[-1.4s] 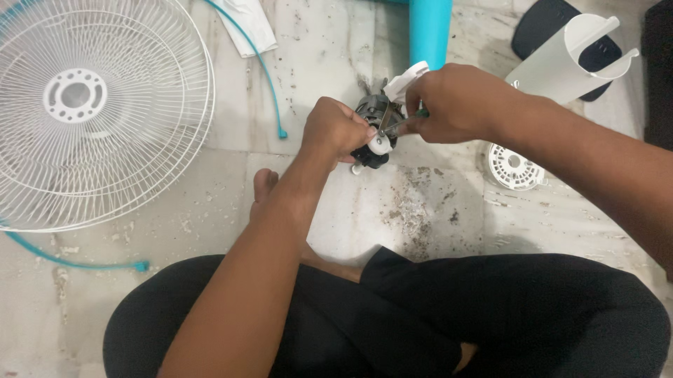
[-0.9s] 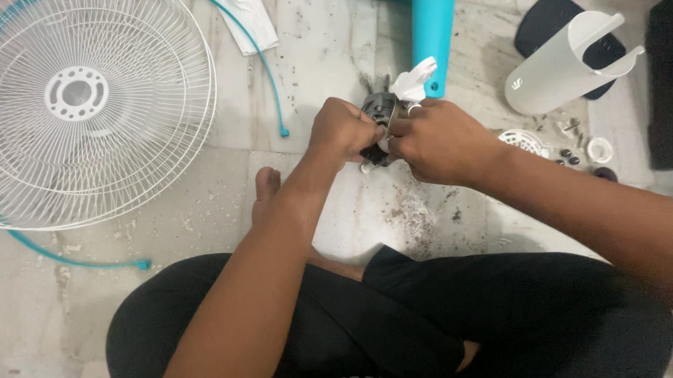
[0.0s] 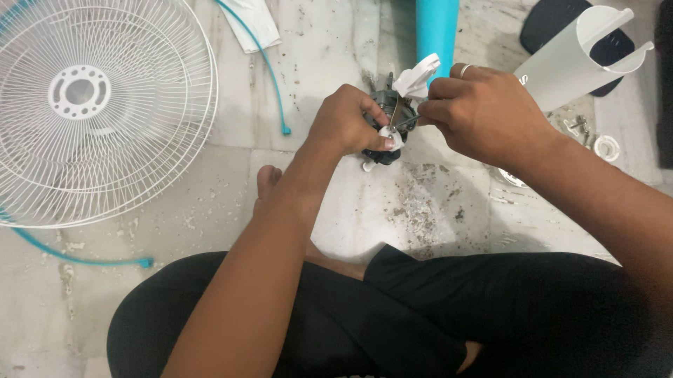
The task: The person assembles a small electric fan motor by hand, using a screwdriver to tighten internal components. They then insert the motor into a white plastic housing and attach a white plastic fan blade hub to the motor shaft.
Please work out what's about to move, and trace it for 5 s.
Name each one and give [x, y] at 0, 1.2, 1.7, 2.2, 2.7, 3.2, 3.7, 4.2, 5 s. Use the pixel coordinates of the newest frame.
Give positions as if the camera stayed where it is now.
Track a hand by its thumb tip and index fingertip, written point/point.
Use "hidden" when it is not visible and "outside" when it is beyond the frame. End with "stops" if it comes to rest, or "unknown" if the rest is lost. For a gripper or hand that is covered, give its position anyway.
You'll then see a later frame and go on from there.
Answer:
green-handled screwdriver: [414, 119] [411, 113] [410, 113] [424, 113] [427, 114] [430, 115] [427, 116] [425, 116] [421, 118]
right hand: [430, 119]/[426, 116] [438, 110]/[416, 118] [426, 116]/[431, 109] [431, 125]/[434, 114] [434, 116]/[423, 113] [429, 132]/[435, 115] [435, 105]/[424, 109] [427, 135]/[435, 112] [423, 112]/[428, 107]

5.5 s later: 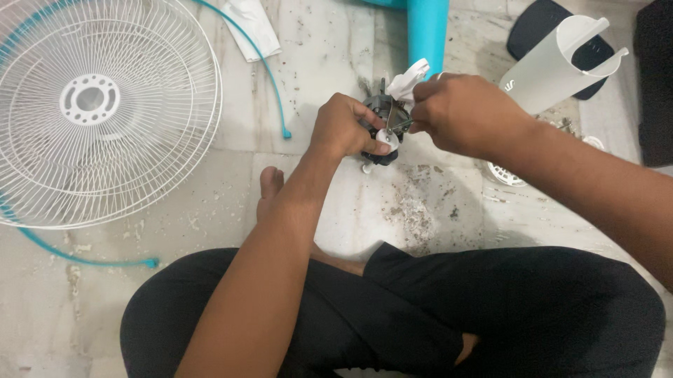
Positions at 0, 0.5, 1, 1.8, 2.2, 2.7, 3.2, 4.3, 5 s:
green-handled screwdriver: [408, 124] [413, 121] [418, 118] hidden hidden hidden [411, 127] [453, 130] [448, 160]
left hand: [385, 153]/[378, 128] [385, 154]/[378, 126] [385, 152]/[377, 129] [383, 152]/[376, 128] [384, 155]/[377, 129] [387, 156]/[380, 128] [385, 154]/[378, 131] [395, 136]/[378, 130] [375, 125]/[369, 125]
right hand: [419, 127]/[426, 124] [417, 122]/[420, 118] [417, 133]/[415, 123] [415, 132]/[419, 116] [423, 118]/[413, 121] [410, 120]/[415, 112] [416, 129]/[416, 127] [428, 135]/[438, 137] [431, 186]/[425, 161]

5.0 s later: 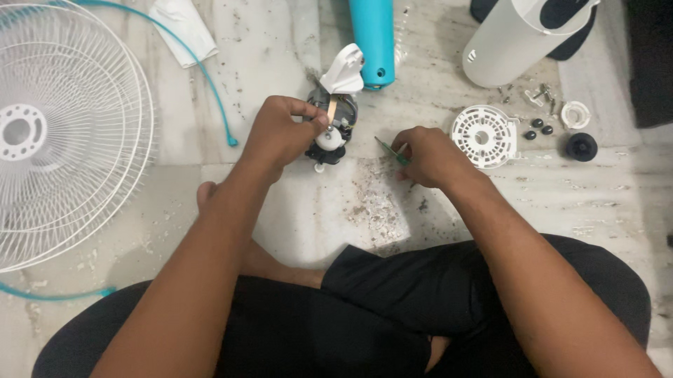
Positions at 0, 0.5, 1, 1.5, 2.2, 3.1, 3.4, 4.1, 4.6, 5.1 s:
gray fan motor with white bracket: [333, 121] [331, 124] [337, 121] [342, 116] [341, 115] [332, 114] [321, 116] [326, 112] [327, 112] [320, 111]
green-handled screwdriver: [399, 156] [389, 187] stops
left hand: [325, 123]/[321, 123] [318, 96]/[309, 78] [355, 81]/[331, 73] [359, 76]/[334, 72] [353, 71]/[326, 72] [354, 83]/[321, 61] [327, 163]/[302, 103] [328, 143]/[301, 106] [324, 141]/[302, 113] [326, 141]/[291, 107]
right hand: [404, 178]/[397, 151] [374, 140]/[382, 121] [318, 152]/[341, 114] [317, 149]/[338, 107] [313, 149]/[335, 99] [299, 158]/[330, 98] [304, 168]/[337, 89] [309, 166]/[328, 93] [310, 167]/[333, 91] [310, 167]/[328, 88]

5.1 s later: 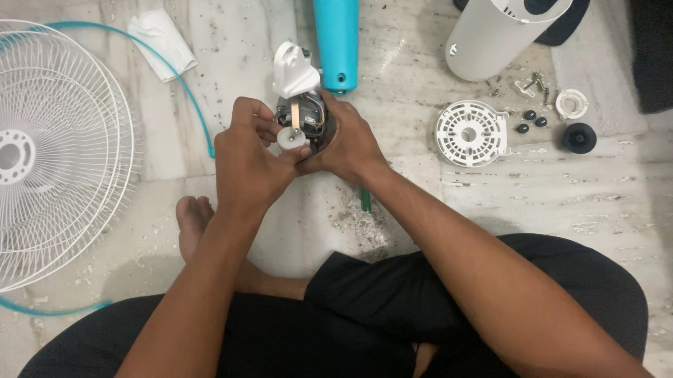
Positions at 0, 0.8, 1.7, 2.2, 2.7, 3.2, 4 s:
left hand: [307, 148]/[268, 117] [305, 151]/[273, 118] [316, 156]/[273, 121] [311, 156]/[270, 120] [307, 154]/[272, 121] [304, 81]/[277, 81] [321, 84]/[283, 104]
right hand: [294, 175]/[311, 93] [296, 177]/[319, 90] [300, 178]/[325, 89] stops

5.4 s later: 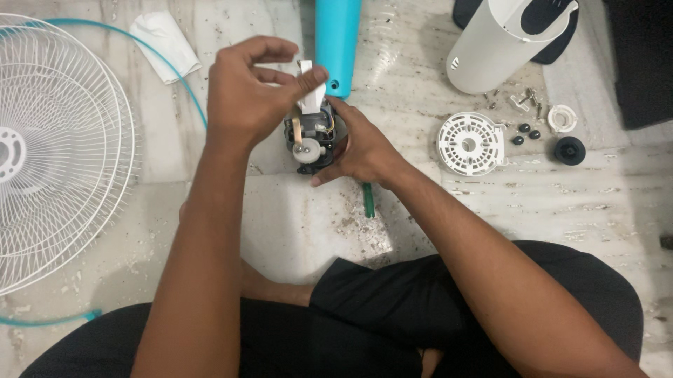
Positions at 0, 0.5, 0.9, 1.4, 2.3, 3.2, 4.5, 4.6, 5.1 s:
gray fan motor with white bracket: [312, 130] [305, 132] [305, 131] [307, 125] [307, 124] [307, 123] [291, 116] [292, 118] [295, 110]
green-handled screwdriver: [368, 194] [368, 194] [368, 194] [376, 192] [409, 188] stops
white plastic motor housing: [550, 30] [550, 30] [550, 30] [550, 30] [550, 30] [518, 31] [407, 109] [395, 111] [379, 131]
left hand: [324, 78]/[291, 54] [262, 104]/[238, 68] [319, 145]/[264, 119] [328, 146]/[283, 120] [324, 147]/[281, 123] [288, 105]/[253, 91] [311, 141]/[263, 103] [320, 142]/[267, 102] [322, 135]/[274, 101]
right hand: [315, 185]/[326, 94] [403, 164]/[414, 125] [380, 154]/[388, 135] [368, 181]/[377, 168] [437, 86]/[467, 65] [485, 63]/[502, 58] [447, 61]/[425, 71] [440, 64]/[409, 79] [408, 101]/[393, 115]

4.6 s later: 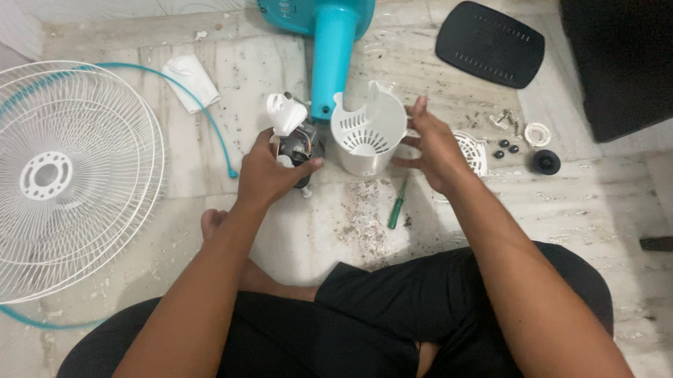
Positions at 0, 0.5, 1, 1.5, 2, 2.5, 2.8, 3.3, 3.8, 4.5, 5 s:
gray fan motor with white bracket: [297, 146] [299, 139] [297, 138] [283, 135] [247, 96] [296, 101] [335, 127] [362, 123] [359, 139] [360, 141] [347, 159]
white plastic motor housing: [369, 129] [361, 146] [341, 180] [332, 179] [332, 179] [332, 179] [332, 179] [332, 179] [334, 186] [349, 180] [336, 183]
teal fan base and stand: [332, 30] [332, 30] [332, 30] [332, 30] [302, 20] [306, 27] [303, 31] [307, 34] [315, 39] [308, 50] [305, 54]
left hand: [320, 166]/[275, 133] [323, 159]/[281, 132] [325, 154]/[282, 136] [304, 147]/[284, 149] [246, 97]/[236, 104] [261, 85]/[292, 84] [303, 103]/[335, 115] [320, 107]/[325, 117] [342, 224]/[309, 132] [375, 213]/[325, 138] [380, 213]/[321, 135]
right hand: [419, 99]/[396, 112] [396, 129]/[385, 142] [377, 165]/[372, 171] [385, 140]/[379, 142] [385, 111]/[379, 113] [387, 63]/[363, 69] [427, 37]/[376, 40] [466, 33]/[434, 63] [423, 54]/[407, 73] [395, 75]/[383, 103] [369, 103]/[358, 128]

